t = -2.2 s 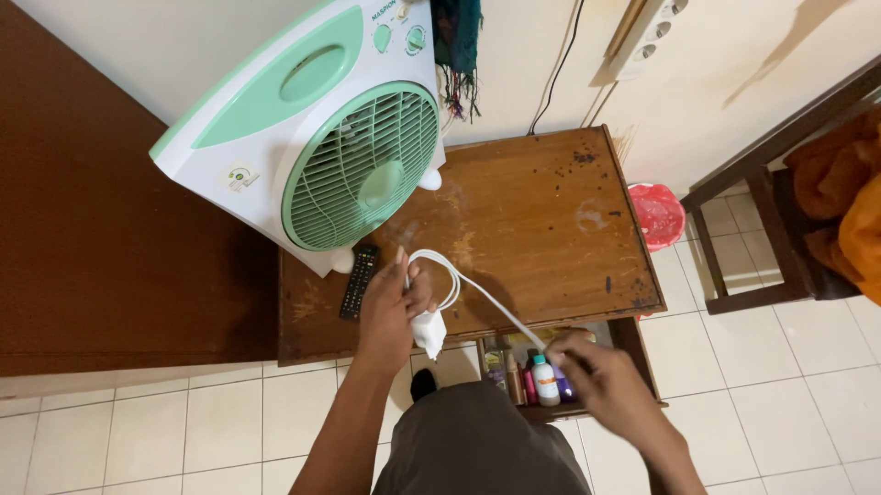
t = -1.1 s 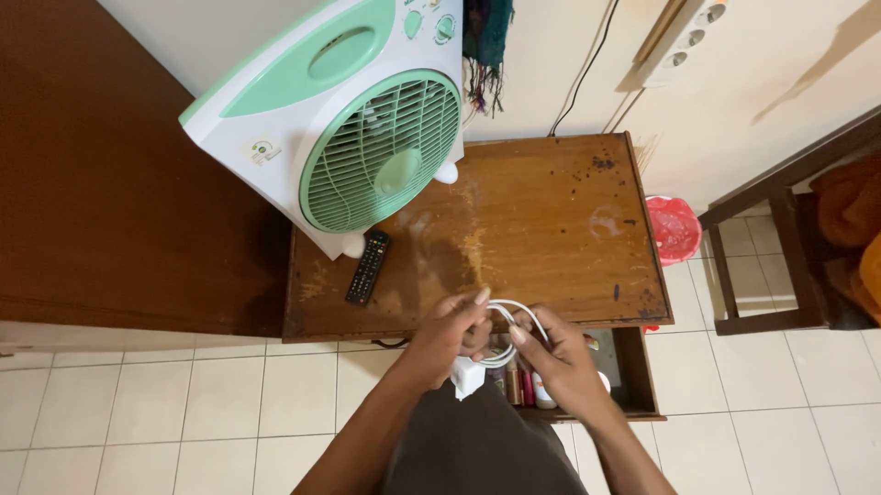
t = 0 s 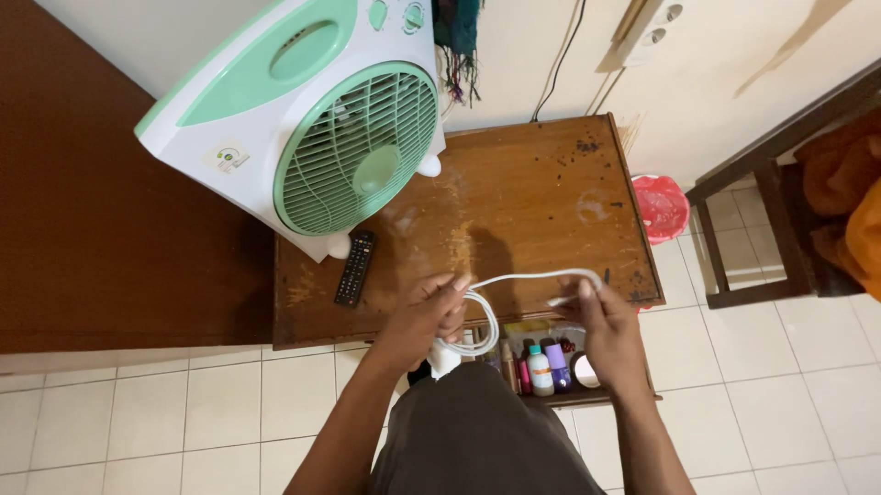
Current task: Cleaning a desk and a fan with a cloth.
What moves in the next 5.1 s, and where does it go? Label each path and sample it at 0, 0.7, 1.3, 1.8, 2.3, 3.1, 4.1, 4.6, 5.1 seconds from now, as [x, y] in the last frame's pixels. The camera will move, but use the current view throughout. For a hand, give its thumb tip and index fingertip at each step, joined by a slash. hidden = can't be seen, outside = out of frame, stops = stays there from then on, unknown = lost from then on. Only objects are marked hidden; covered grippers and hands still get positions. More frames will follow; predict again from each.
white charger with cable: [464, 330] [484, 305] [453, 290] [507, 299] [517, 331] [533, 321] [537, 311] [563, 319] [555, 331]
left hand: [464, 279]/[454, 305] [475, 278]/[480, 301] [432, 241]/[436, 268] [489, 238]/[484, 267] [511, 271]/[507, 294] [526, 282]/[520, 308] [520, 250]/[520, 285] [543, 299]/[555, 280] [516, 289]/[523, 301]
right hand: [577, 290]/[562, 286] [478, 334]/[482, 327] [580, 408]/[555, 389] [567, 360]/[567, 343] [553, 325]/[537, 316] [529, 337]/[534, 326] [549, 333]/[562, 312] [559, 330]/[531, 341] [563, 336]/[544, 331]

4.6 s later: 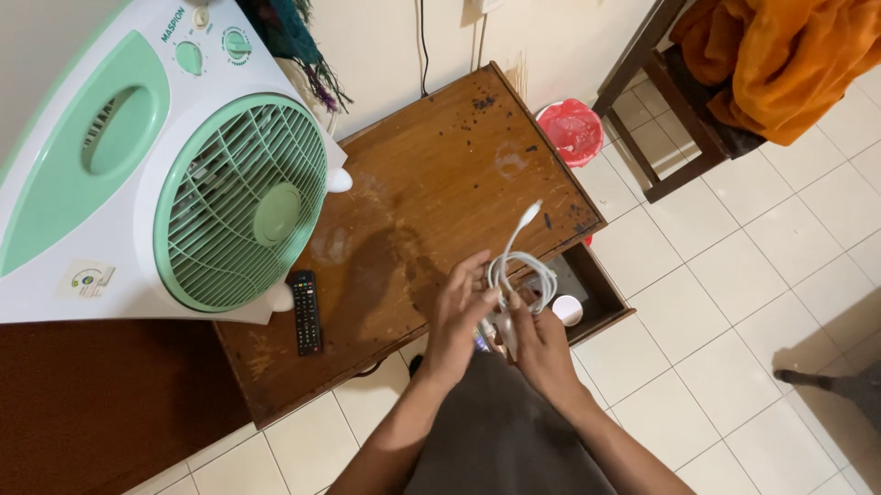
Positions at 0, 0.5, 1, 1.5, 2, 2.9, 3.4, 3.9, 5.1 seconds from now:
white charger with cable: [516, 290] [514, 304] [495, 331] [495, 327] [476, 333] [482, 351] [565, 295] [548, 264] [553, 269]
left hand: [489, 283]/[495, 257] [463, 278]/[474, 286] [470, 311]/[482, 308] [493, 334]/[496, 322] [460, 271]/[479, 283] [488, 323]/[487, 326] [477, 326]/[476, 327] [493, 358]/[492, 366] [493, 366]/[491, 373]
right hand: [517, 300]/[497, 321] [522, 307]/[505, 307] [501, 330]/[492, 356] [505, 316]/[485, 338] [483, 336]/[485, 365] [495, 361]/[497, 365] [583, 305]/[586, 305] [569, 268]/[566, 270] [581, 285]/[581, 268]

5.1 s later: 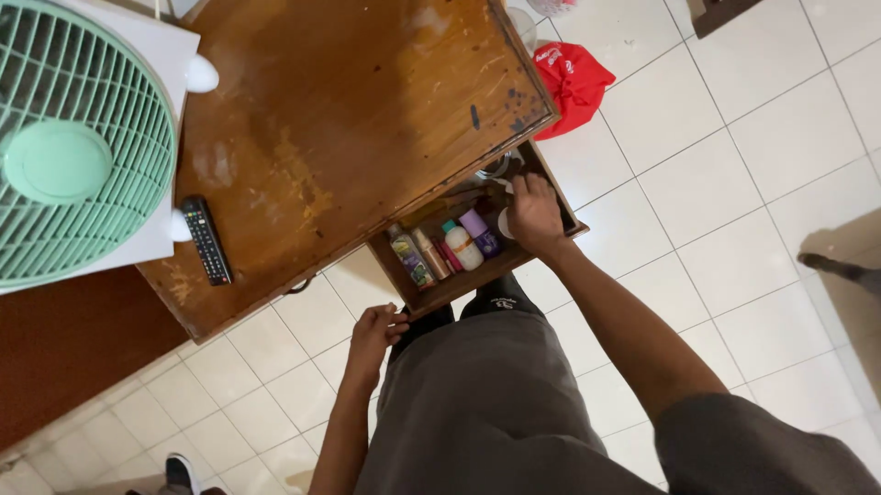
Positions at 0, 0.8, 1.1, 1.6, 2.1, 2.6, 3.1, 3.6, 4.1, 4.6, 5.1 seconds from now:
wooden desk drawer: [471, 230] [471, 230] [464, 232] [460, 230] [461, 225] [446, 210] [448, 193] [440, 198] stops
left hand: [390, 308]/[396, 309] [383, 295]/[412, 301] [375, 298]/[409, 300] [341, 304]/[394, 301] [343, 290]/[377, 292] [317, 239]/[350, 254] [317, 212]/[343, 219] [323, 217]/[347, 233] [324, 219]/[346, 232] unknown
right hand: [515, 203]/[515, 181] [560, 234]/[559, 225] [546, 237]/[544, 231] [550, 231]/[548, 230] [541, 225]/[543, 216] [499, 148]/[505, 162] [486, 116]/[511, 135] [489, 124]/[520, 128] [495, 126]/[523, 128] [582, 282]/[595, 278] [616, 248]/[623, 248]

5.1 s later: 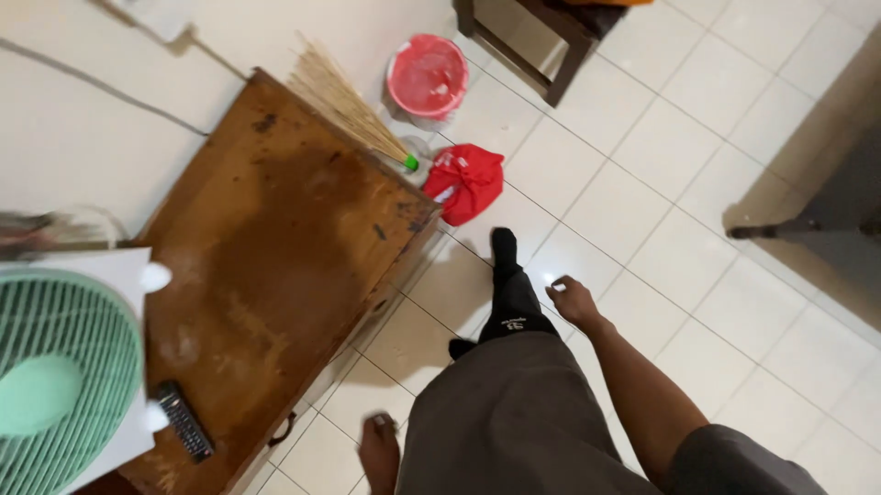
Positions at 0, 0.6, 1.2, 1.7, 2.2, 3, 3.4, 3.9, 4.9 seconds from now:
white cleaning cloth: hidden [415, 176] [415, 176] [407, 174] [424, 152] [491, 192] [478, 298] [379, 368] [353, 235]
left hand: [383, 420]/[384, 419] [437, 149]/[422, 137] [427, 198]/[417, 192] unknown
right hand: [547, 290]/[556, 288] [592, 230]/[595, 235] [464, 153]/[460, 150] [420, 169]/[414, 160] [431, 157]/[427, 150] [511, 179]/[494, 167] [508, 289]/[495, 282] [418, 360]/[408, 344] [370, 256]/[335, 231]

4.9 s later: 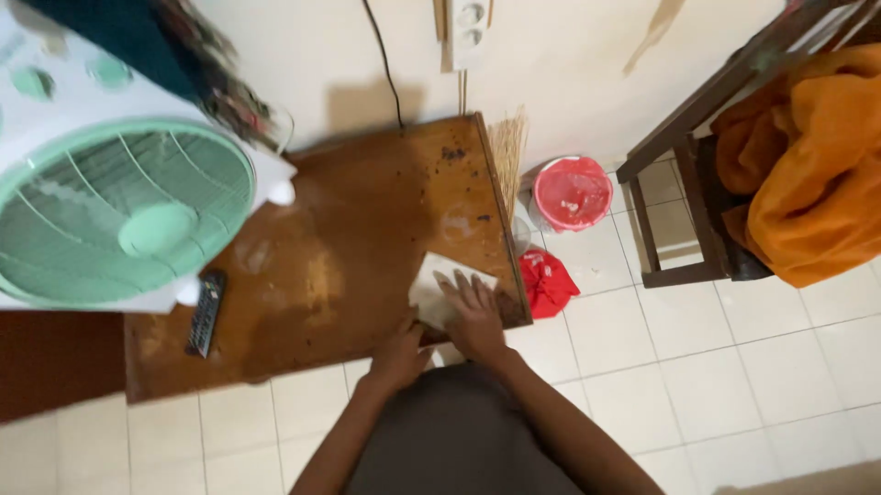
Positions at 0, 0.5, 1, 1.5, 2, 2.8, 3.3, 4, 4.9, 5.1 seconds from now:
white cleaning cloth: [447, 290] [460, 290] [340, 294] [379, 212] [425, 151] [324, 181] [370, 209] [336, 274] [411, 287] [469, 283]
left hand: [428, 349]/[426, 329] [401, 353]/[394, 334] [335, 322]/[329, 298] [346, 290]/[341, 259] [353, 292]/[355, 262] [353, 290]/[355, 260] [354, 289]/[354, 259] [298, 297]/[299, 282] [287, 334]/[284, 319] [293, 355]/[292, 341]
right hand: [450, 320]/[443, 283] [449, 317]/[446, 285] [335, 325]/[334, 294] [354, 235]/[371, 206] [387, 171]/[413, 141] [313, 216]/[309, 183] [355, 245]/[357, 210] [334, 314]/[325, 279] [402, 307]/[420, 276] [439, 295]/[467, 273]

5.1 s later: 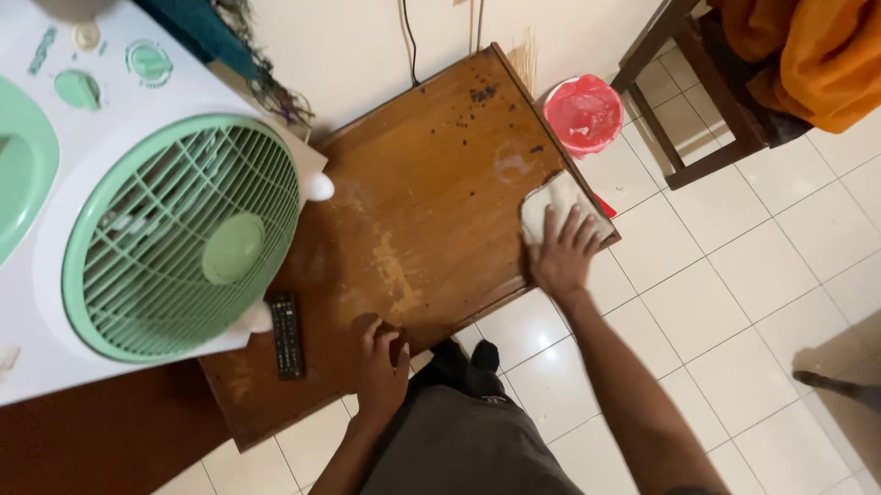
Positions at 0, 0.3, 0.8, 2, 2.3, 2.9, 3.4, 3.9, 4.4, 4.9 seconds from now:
white cleaning cloth: [563, 214] [432, 317] [573, 232] [327, 389] [414, 319] [316, 305] [243, 414] [272, 399] [313, 392] [445, 309]
black remote control: [286, 336] [286, 336] [286, 336] [286, 336] [281, 333] [269, 442] [230, 458] [242, 445] [267, 409] [290, 369]
left hand: [404, 345]/[394, 333] [404, 358]/[393, 346] [422, 394]/[411, 382] [277, 423]/[268, 403] [293, 371]/[248, 346] [257, 485]/[253, 456] outside/[221, 472] [244, 490]/[232, 460] [267, 453]/[252, 423] [293, 407]/[267, 386]
right hand: [528, 240]/[549, 208] [421, 358]/[426, 314] [547, 271]/[564, 235] [318, 437]/[316, 387] [388, 353]/[407, 315] [301, 342]/[301, 304] [233, 467]/[237, 413] [267, 445]/[264, 402] [316, 439]/[301, 397] [427, 363]/[437, 310]

